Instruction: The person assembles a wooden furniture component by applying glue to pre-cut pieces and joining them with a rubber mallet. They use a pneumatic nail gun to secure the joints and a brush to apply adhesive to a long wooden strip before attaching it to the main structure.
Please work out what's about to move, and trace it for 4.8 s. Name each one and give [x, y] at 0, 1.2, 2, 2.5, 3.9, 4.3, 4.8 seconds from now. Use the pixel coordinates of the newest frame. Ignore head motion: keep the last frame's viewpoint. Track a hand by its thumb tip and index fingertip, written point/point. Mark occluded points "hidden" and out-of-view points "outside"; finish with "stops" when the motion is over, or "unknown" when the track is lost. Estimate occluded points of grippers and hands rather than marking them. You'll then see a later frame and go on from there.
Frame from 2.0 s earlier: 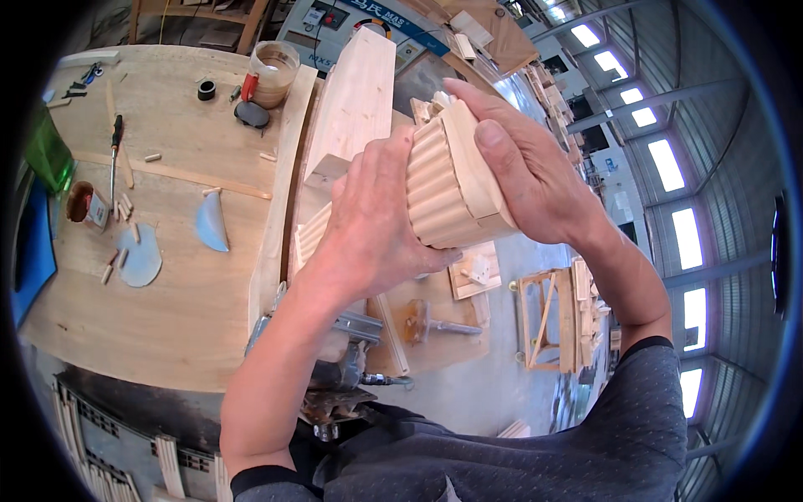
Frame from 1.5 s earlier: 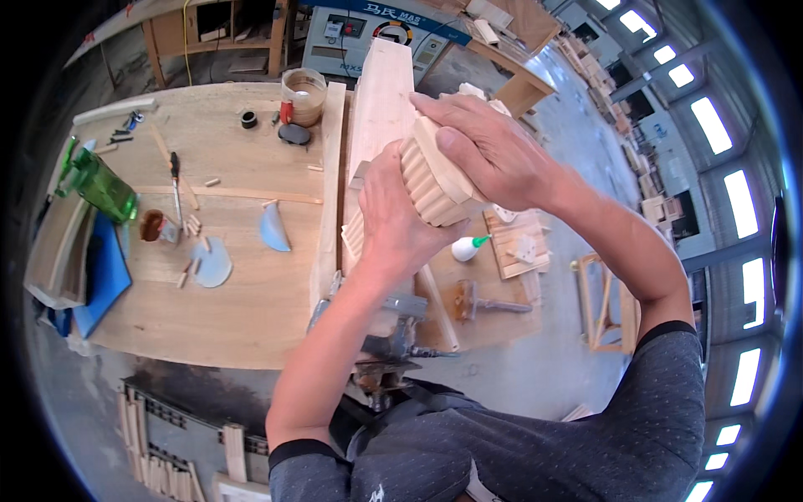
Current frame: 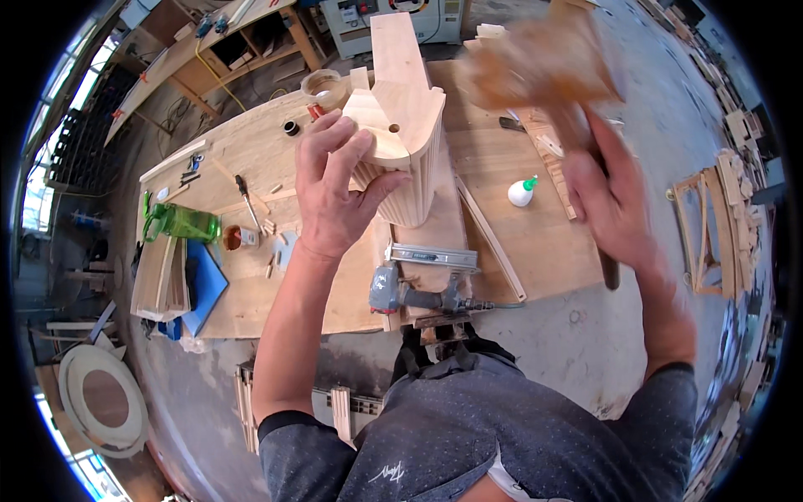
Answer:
fluted curved wooden panel: [408, 191] [395, 185] [395, 185] [395, 185] [395, 202] [396, 200] [400, 206]
wooden end cap with hole: [395, 123] [384, 128] [384, 128] [384, 128] [404, 155] [399, 153] [419, 130]
wooden-handled mallet: [565, 107] [534, 254] stops
gray pneumatic nail gun: [420, 284] [420, 284] [418, 282] [589, 180] [470, 96] [447, 101] [529, 100]
left hand: [403, 179]/[371, 133] [315, 285]/[312, 290] [390, 277]/[384, 283] [391, 174]/[387, 81] [392, 182]/[395, 123] [392, 182]/[404, 115] [413, 174]/[418, 96]
right hand: [571, 168]/[569, 111] [546, 269]/[548, 252] [429, 298]/[425, 271] [598, 257]/[599, 181] [550, 144]/[522, 84] [531, 140]/[534, 117] [572, 152]/[575, 145]

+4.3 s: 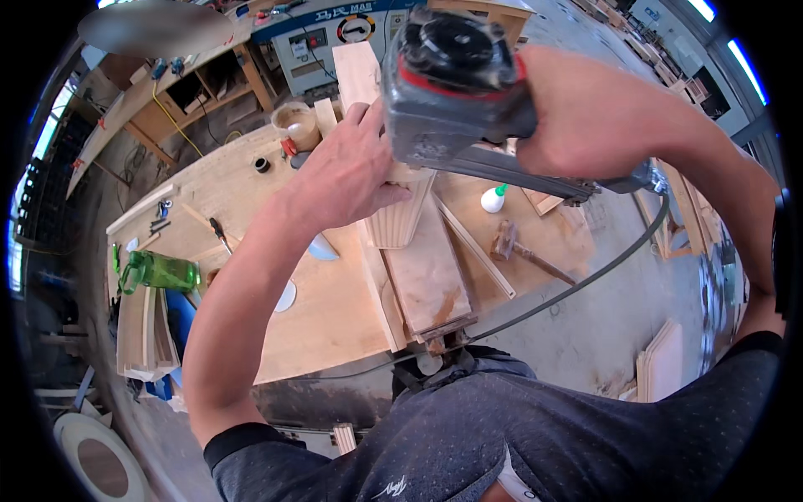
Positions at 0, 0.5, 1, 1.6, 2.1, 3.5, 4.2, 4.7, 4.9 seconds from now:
fluted curved wooden panel: [399, 216] [404, 220] [413, 216] [415, 213] [407, 199] [354, 238] [408, 193] [419, 226] [403, 238]
wooden end cap with hole: [404, 169] [418, 147] [418, 157] [407, 143] [370, 147] [342, 136] [402, 142] [412, 173] [414, 182]
gray pneumatic nail gun: [483, 113] [544, 110] [527, 87] [589, 97] [577, 176] [452, 232] [570, 128] [527, 152] [532, 147]
left hand: [398, 197]/[405, 134] [417, 188]/[416, 116] [415, 182]/[409, 126] [413, 189]/[409, 109] [401, 213]/[317, 147] [383, 230]/[322, 218] [428, 216]/[386, 215] [445, 233]/[412, 234] [448, 229]/[385, 185]
right hand: [539, 140]/[534, 124] [564, 147]/[563, 142] [558, 128]/[541, 127] [577, 127]/[588, 139] [540, 214]/[533, 200] [446, 239]/[449, 215] [578, 142]/[584, 152] [557, 189]/[545, 131] [566, 188]/[551, 141]

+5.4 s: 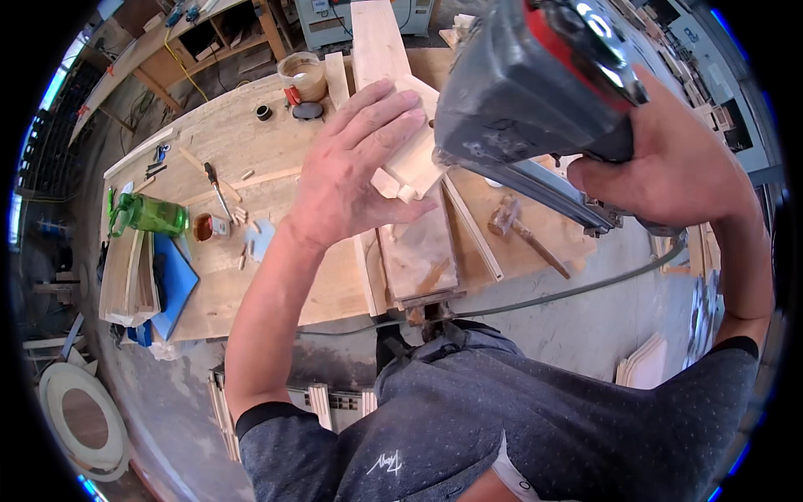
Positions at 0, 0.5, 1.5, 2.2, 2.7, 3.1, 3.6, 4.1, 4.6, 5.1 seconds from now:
fluted curved wooden panel: [395, 191] [417, 189] [334, 184] [236, 257] [332, 150] [410, 179] [412, 159] [417, 156] [413, 149] [382, 163]
wooden end cap with hole: [414, 144] [404, 129] [316, 72] [221, 149] [293, 72] [410, 120] [399, 110] [409, 100] [393, 105] [351, 59]
wooden-handled mallet: [519, 230] [519, 230] [519, 230] [519, 230] [519, 230] [517, 231] [552, 95] [702, 128] [543, 102] [584, 162]
gray pneumatic nail gun: [546, 113] [574, 191] [426, 200] [308, 229] stops
left hand: [420, 196]/[425, 117] [438, 198]/[401, 160] [340, 169]/[318, 157] [236, 255]/[222, 227] [340, 169]/[324, 145] [421, 189]/[408, 165] [420, 176]/[401, 154] [424, 175]/[403, 157] [417, 167]/[403, 145] [389, 138]/[373, 122]
right hand: [592, 168]/[569, 103] [566, 224]/[569, 209] [419, 203]/[427, 210] [298, 231]/[299, 232] [512, 240]/[515, 223] [523, 257]/[525, 248] [553, 162]/[540, 91] [660, 72]/[650, 12] [550, 163]/[545, 91] [570, 204]/[569, 159]

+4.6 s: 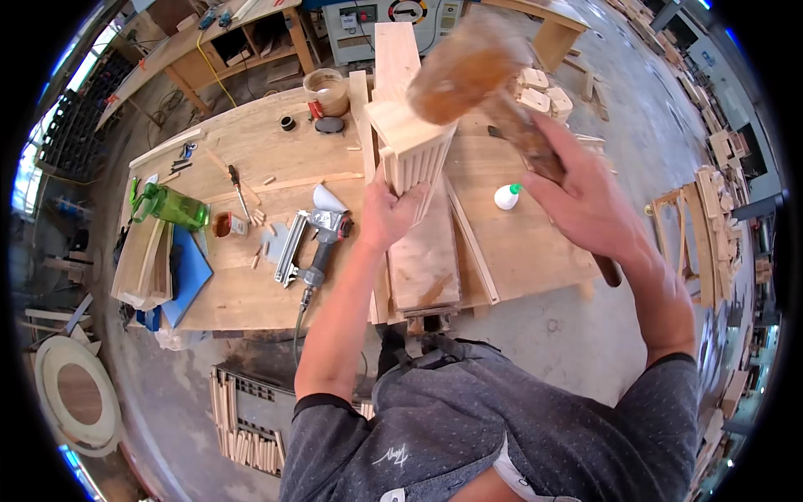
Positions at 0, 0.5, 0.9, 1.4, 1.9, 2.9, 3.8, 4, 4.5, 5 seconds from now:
fluted curved wooden panel: [420, 166] [390, 176] [392, 218] [407, 239] [412, 242] [410, 247] [411, 248] [411, 249] [413, 248] [413, 243]
wooden end cap with hole: [404, 123] [367, 79] [391, 112] [397, 143] [400, 141] [406, 138] stops
wooden-handled mallet: [508, 113] [569, 176] [523, 252] [522, 264] [523, 242] [525, 252] stops
metal clamp screw handle: [434, 341] [434, 341] [434, 341] [434, 341] [434, 341] [427, 350] [428, 347] [425, 350] stops
left hand: [423, 182]/[412, 161] [397, 153]/[385, 138] [402, 177]/[394, 172] [410, 193]/[399, 198] [424, 191]/[403, 186] [433, 191]/[429, 197] stops
right hand: [540, 177]/[537, 110] [566, 221]/[568, 178] [521, 272]/[517, 257] [514, 276]/[513, 275] [515, 276]/[525, 255] [428, 345]/[424, 342] [424, 343]/[428, 342] [428, 340]/[422, 339] [425, 340]/[416, 345] [418, 342]/[415, 344]

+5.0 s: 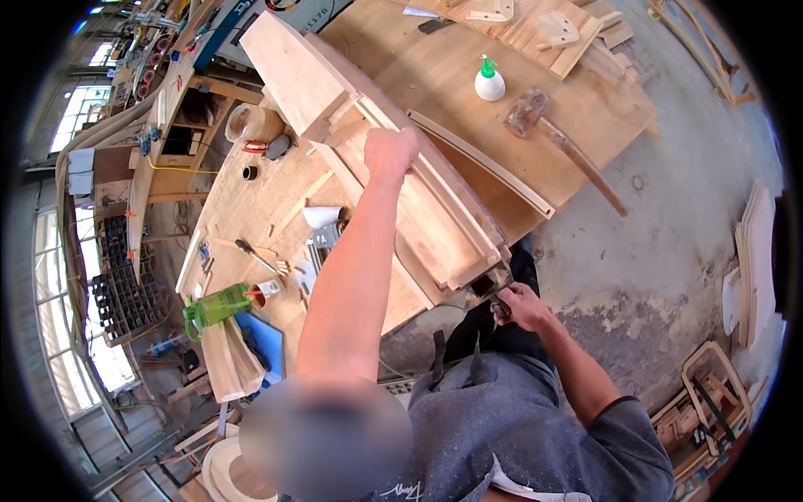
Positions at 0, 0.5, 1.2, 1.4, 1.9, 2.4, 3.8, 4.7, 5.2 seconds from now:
fluted curved wooden panel: [424, 201] [426, 201] [425, 202] [426, 204] [427, 203] [427, 204] [426, 202] [408, 187] [406, 191]
wooden end cap with hole: [339, 109] [341, 109] [341, 110] [344, 110] [344, 110] [346, 110] [345, 106] [358, 125] [364, 129]
left hand: [406, 137]/[404, 147] [405, 135]/[402, 144] [404, 139]/[402, 152] [403, 141]/[401, 155] [404, 140]/[401, 156] [405, 141]/[402, 157] [407, 138]/[402, 156] [409, 163]/[393, 168] [413, 170]/[398, 178]
right hand: [492, 297]/[492, 298] [491, 303]/[495, 292] [483, 308]/[501, 293] [492, 308]/[486, 303] [491, 313]/[489, 305] [485, 309]/[495, 312] [491, 314]/[487, 296] [487, 339]/[468, 335] [497, 335]/[481, 336]

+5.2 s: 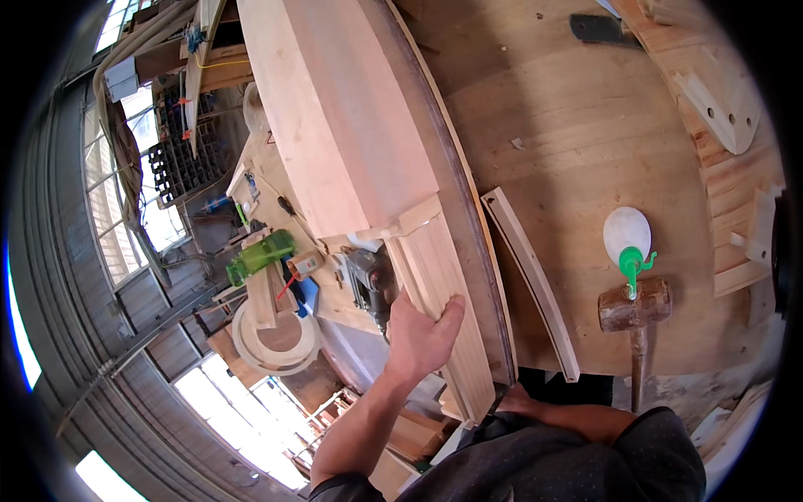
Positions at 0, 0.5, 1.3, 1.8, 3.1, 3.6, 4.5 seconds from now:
fluted curved wooden panel: [442, 307] [446, 302] [458, 330] stops
wooden end cap with hole: [412, 217] [387, 205] [400, 198] [400, 198] [400, 198] [400, 198] hidden
long grooved wooden strip: [536, 282] [536, 282] [578, 260] [598, 248] [402, 344] [386, 335] [372, 316]
red-handled glue brush: [286, 285] [286, 285] [286, 285] [286, 285] hidden [283, 284] [262, 278]
left hand: [457, 297]/[442, 279] [482, 278]/[456, 255] [404, 339]/[410, 340] [423, 356]/[426, 361] [375, 361]/[387, 357] [353, 345]/[364, 330] [336, 323]/[347, 310]
right hand: [482, 396]/[474, 383] [488, 391]/[488, 373] [500, 389]/[507, 379] [589, 318]/[608, 302] [361, 333]/[366, 315] [297, 267]/[300, 260] [274, 261]/[283, 251]

